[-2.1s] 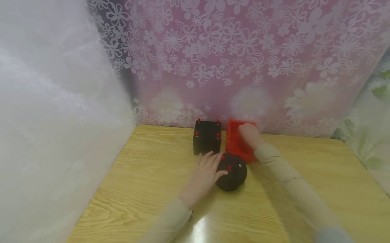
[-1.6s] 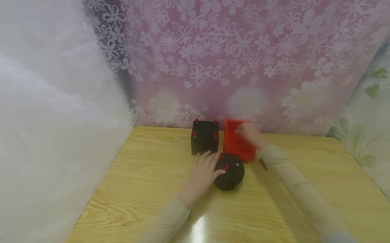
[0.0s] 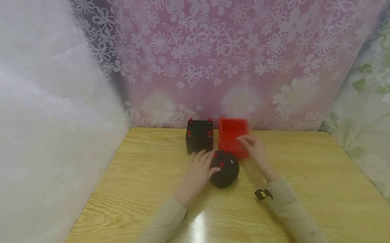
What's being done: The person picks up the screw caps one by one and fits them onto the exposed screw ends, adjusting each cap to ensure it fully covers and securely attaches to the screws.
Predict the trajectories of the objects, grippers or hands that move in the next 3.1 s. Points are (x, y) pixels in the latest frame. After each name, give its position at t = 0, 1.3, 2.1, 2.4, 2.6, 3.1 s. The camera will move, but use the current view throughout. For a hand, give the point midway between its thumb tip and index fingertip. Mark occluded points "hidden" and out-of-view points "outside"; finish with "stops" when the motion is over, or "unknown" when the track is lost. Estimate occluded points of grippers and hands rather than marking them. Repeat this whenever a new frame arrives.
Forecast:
small red screw cap: (236, 140) (237, 146) (233, 157) (233, 159) (232, 160) hidden
right hand: (241, 138) (240, 145) (236, 155) stops

